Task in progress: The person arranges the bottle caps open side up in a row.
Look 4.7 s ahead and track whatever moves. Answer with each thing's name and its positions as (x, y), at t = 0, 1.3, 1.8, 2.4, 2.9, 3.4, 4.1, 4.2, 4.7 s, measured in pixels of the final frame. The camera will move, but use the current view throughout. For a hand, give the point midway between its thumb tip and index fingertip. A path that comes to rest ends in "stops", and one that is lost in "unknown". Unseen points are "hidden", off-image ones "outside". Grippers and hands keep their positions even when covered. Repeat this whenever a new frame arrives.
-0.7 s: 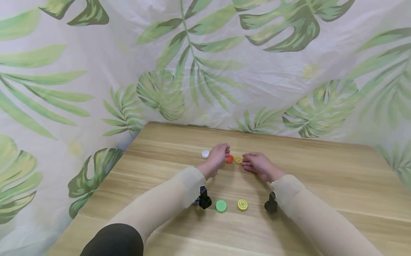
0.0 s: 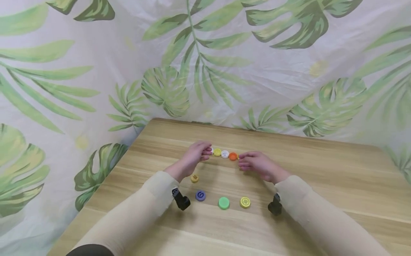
small amber bottle cap: (195, 178) (196, 177) (201, 176) (203, 177) (209, 169) (213, 163) (218, 161) (219, 161) (226, 155)
left hand: (203, 145) (185, 172) (192, 174) (194, 173) (200, 168) (203, 159) (209, 156) (210, 156) (216, 151)
right hand: (232, 158) (194, 176) (194, 178) (197, 179) (203, 170) (208, 163) (213, 158) (215, 158) (222, 152)

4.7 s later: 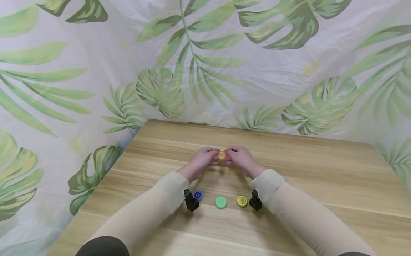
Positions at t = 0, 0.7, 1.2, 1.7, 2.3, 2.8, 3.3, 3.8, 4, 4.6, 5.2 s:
small amber bottle cap: (222, 155) (233, 151) (238, 152) (244, 153) (246, 153) (249, 152) (251, 155) (249, 155) (249, 156) (245, 157) (245, 158)
left hand: (212, 152) (223, 148) (228, 149) (235, 150) (238, 150) (240, 150) (242, 151) (237, 146) (229, 140) (222, 142) (196, 147)
right hand: (218, 152) (230, 146) (234, 147) (238, 148) (240, 148) (244, 147) (244, 150) (244, 152) stops

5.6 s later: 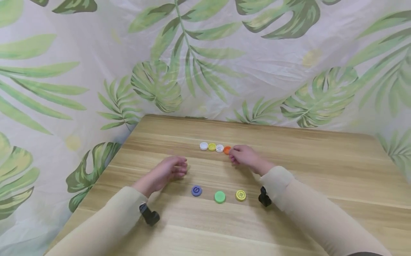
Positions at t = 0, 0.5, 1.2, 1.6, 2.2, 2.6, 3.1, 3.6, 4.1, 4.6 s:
blue bottle cap: (196, 191) (199, 191) (210, 176) (211, 173) (215, 166) (217, 163) (222, 153) (228, 145) (237, 144) (246, 145)
left hand: (179, 161) (185, 182) (198, 175) (201, 172) (204, 164) (208, 161) (212, 150) (216, 142) (226, 139) (237, 140)
right hand: (221, 153) (203, 165) (209, 179) (207, 174) (207, 167) (210, 163) (216, 154) (224, 142) (237, 136) (245, 136)

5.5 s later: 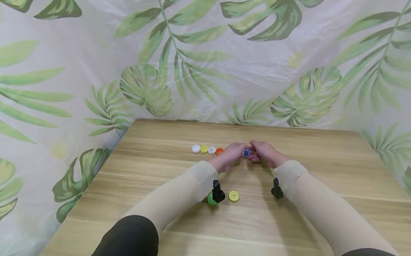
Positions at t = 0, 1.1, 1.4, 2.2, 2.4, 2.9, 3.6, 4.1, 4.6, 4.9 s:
green bottle cap: (213, 200) (213, 200) (213, 200) (212, 181) (213, 176) (217, 169) (220, 160) (220, 157) (226, 149) (225, 149)
left hand: (241, 148) (212, 158) (207, 164) (204, 164) (202, 162) (207, 164) (212, 158) (212, 155) (216, 146) (215, 146)
right hand: (240, 146) (240, 149) (227, 162) (207, 182) (211, 174) (212, 166) (214, 158) (216, 155) (222, 149) (221, 149)

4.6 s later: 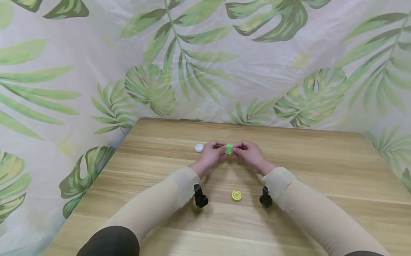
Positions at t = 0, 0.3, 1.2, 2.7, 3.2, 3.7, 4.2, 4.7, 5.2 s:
green bottle cap: (229, 149) (229, 149) (241, 146) (256, 152) stops
yellow patterned bottle cap: (236, 195) (236, 195) (236, 195) (236, 195) (236, 195) (236, 195) (237, 181) (236, 170) (239, 157)
left hand: (219, 146) (218, 146) (230, 142) (228, 142) (222, 150) (223, 164) (219, 163) (224, 165) (228, 156)
right hand: (225, 149) (225, 149) (242, 137) (251, 148) (252, 152) (239, 183) (229, 182) (229, 173) (233, 159)

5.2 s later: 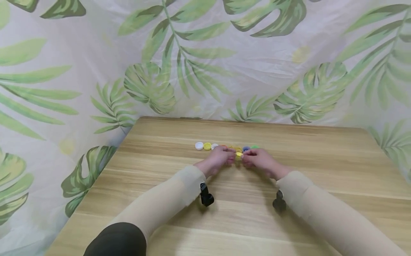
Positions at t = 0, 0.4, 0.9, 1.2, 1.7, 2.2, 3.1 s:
yellow patterned bottle cap: (239, 155) (244, 151) (245, 147) (250, 146) (257, 147) (264, 147) (267, 148)
left hand: (228, 153) (232, 149) (233, 141) (238, 140) (244, 139) (255, 139) (254, 141)
right hand: (233, 157) (239, 149) (244, 140) (247, 139) (253, 143) (258, 145) (263, 147)

